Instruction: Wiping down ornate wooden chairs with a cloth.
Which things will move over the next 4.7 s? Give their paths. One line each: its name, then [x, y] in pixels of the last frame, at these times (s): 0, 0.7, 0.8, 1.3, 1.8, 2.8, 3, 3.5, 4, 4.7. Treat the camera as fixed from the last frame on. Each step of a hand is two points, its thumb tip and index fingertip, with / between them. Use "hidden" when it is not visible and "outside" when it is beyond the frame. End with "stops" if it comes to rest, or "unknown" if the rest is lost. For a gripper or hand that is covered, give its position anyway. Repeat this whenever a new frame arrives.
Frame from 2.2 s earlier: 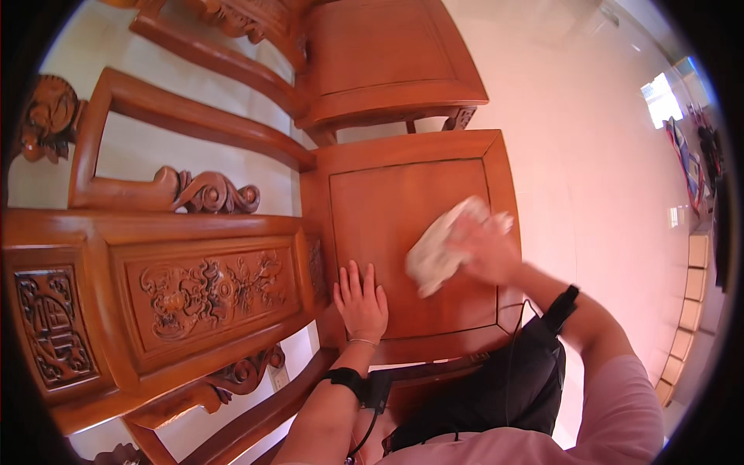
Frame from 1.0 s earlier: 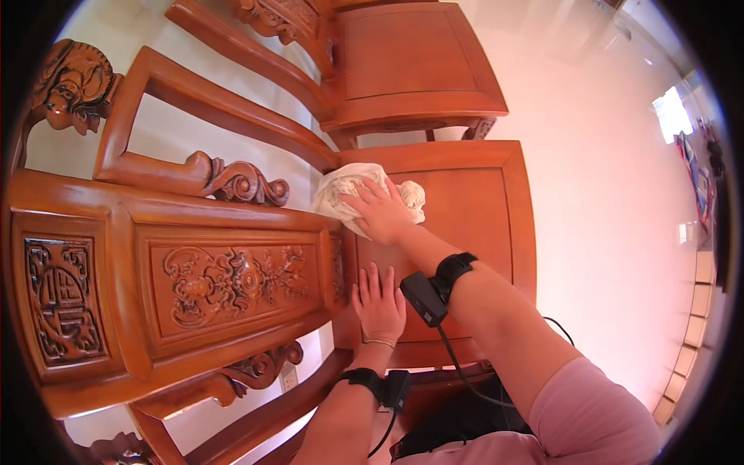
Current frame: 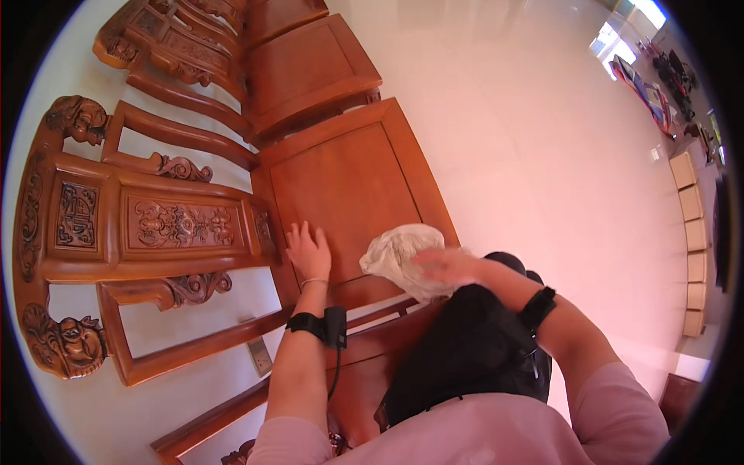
off-white cleaning cloth: [405, 259] [376, 271] [336, 285] [305, 271] [299, 268] [295, 199] [296, 198] [317, 221] [303, 197] [302, 192]
left hand: [323, 231]/[311, 220] [401, 291]/[396, 262] [366, 291]/[348, 267] [316, 257]/[282, 267] [322, 255]/[280, 266] [315, 199]/[281, 186] [315, 199]/[285, 187] [338, 228]/[319, 200] [318, 202]/[301, 180] [316, 198]/[296, 178]
right hand: [426, 273]/[418, 251] [477, 235]/[479, 227] [475, 236]/[477, 229] [466, 243]/[469, 237] [433, 211]/[449, 192] [433, 212]/[450, 200] stops

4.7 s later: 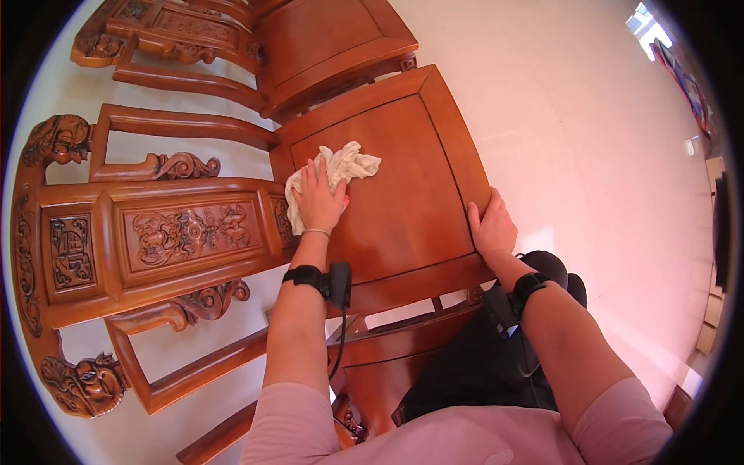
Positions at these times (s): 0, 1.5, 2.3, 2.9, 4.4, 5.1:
off-white cleaning cloth: [327, 178] [399, 248] stops
left hand: [344, 183]/[320, 161] [407, 244]/[383, 215] [355, 271]/[333, 250] [348, 262]/[329, 244] [340, 267]/[325, 254] unknown
right hand: [472, 205]/[493, 189] [479, 200]/[495, 186] [521, 279]/[507, 268] [562, 273]/[558, 267] [421, 292]/[404, 264] [456, 298]/[454, 287]

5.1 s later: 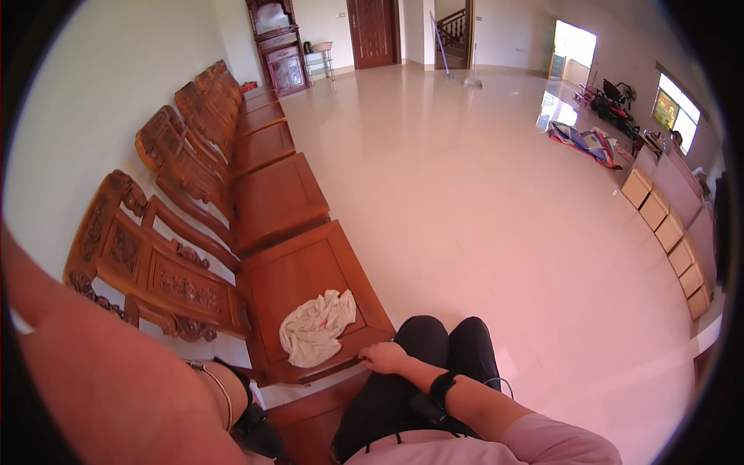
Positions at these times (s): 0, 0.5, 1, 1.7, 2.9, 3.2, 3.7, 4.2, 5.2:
off-white cleaning cloth: [316, 328] [316, 328] [316, 328] [316, 328] [316, 328] [316, 328] [316, 328] [313, 320] [284, 291]
right hand: [364, 364]/[363, 359] [362, 362]/[362, 358] [361, 362]/[360, 358] [362, 359]/[360, 355] [364, 367]/[359, 354] [366, 348]/[366, 323] [364, 357]/[361, 351] [363, 354]/[360, 350] [365, 350]/[362, 348]

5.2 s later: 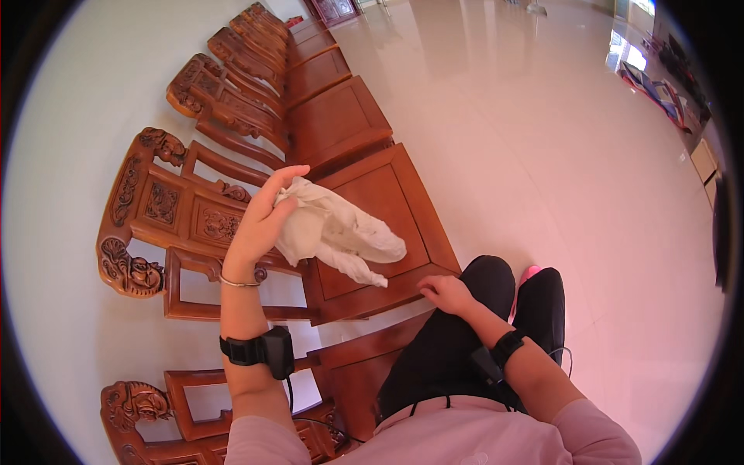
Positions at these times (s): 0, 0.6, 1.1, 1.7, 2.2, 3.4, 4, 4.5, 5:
off-white cleaning cloth: [331, 228] [382, 259] [382, 249] [381, 248] [387, 255] [416, 214] [393, 166] [347, 216] [335, 275]
left hand: [291, 200]/[305, 170] [375, 309]/[397, 298] [370, 229]/[354, 207] [405, 259]/[386, 236] [414, 269]/[397, 245] [435, 228]/[435, 208] [408, 173]/[404, 159] [364, 222]/[357, 206] [352, 278]/[340, 263]
right hand: [424, 290]/[422, 287] [423, 291]/[420, 285] [422, 291]/[420, 287] [420, 297]/[420, 293] [424, 286]/[421, 281] [436, 275]/[433, 270] [424, 278]/[423, 272] stops

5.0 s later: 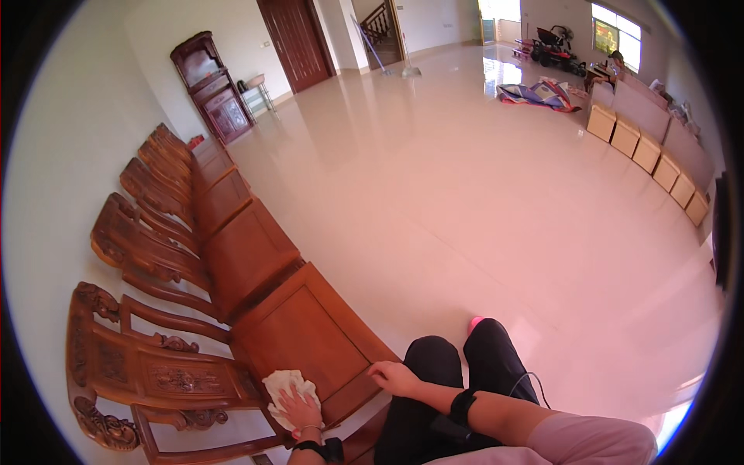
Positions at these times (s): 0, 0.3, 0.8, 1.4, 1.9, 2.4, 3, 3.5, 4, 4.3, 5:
off-white cleaning cloth: [291, 398] [301, 407] [321, 404] [339, 357] [308, 327] [258, 336] [272, 379] [304, 411] [313, 415] [313, 413] [313, 406]
left hand: [307, 396]/[291, 385] [318, 403]/[300, 395] [340, 397]/[318, 387] [358, 359]/[341, 343] [327, 336]/[317, 315] [272, 332]/[257, 323] [286, 377]/[269, 368] [324, 406]/[301, 399] [337, 415]/[312, 405] unknown
right hand: [374, 377]/[372, 372] [373, 375]/[370, 371] [371, 381]/[368, 378] [373, 386]/[372, 383] [374, 390]/[371, 387] [369, 393]/[369, 391] [373, 391]/[372, 389] [374, 383]/[372, 380] [377, 379]/[373, 377] [377, 379]/[374, 378] [375, 377]/[371, 368]

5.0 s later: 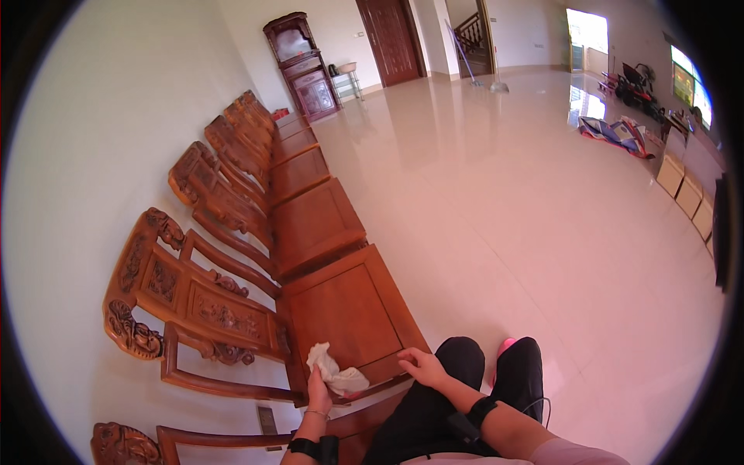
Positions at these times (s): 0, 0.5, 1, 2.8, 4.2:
off-white cleaning cloth: [336, 373] [384, 376] [391, 381] [194, 328] [231, 364]
left hand: [317, 364]/[327, 359] [367, 356]/[377, 349] [341, 413]/[339, 416] [352, 412]/[349, 417] [351, 412]/[347, 417]
right hand: [402, 362]/[402, 353] [387, 358]/[372, 361] [397, 363]/[382, 367] [207, 354]/[190, 328] [245, 372]/[223, 367]

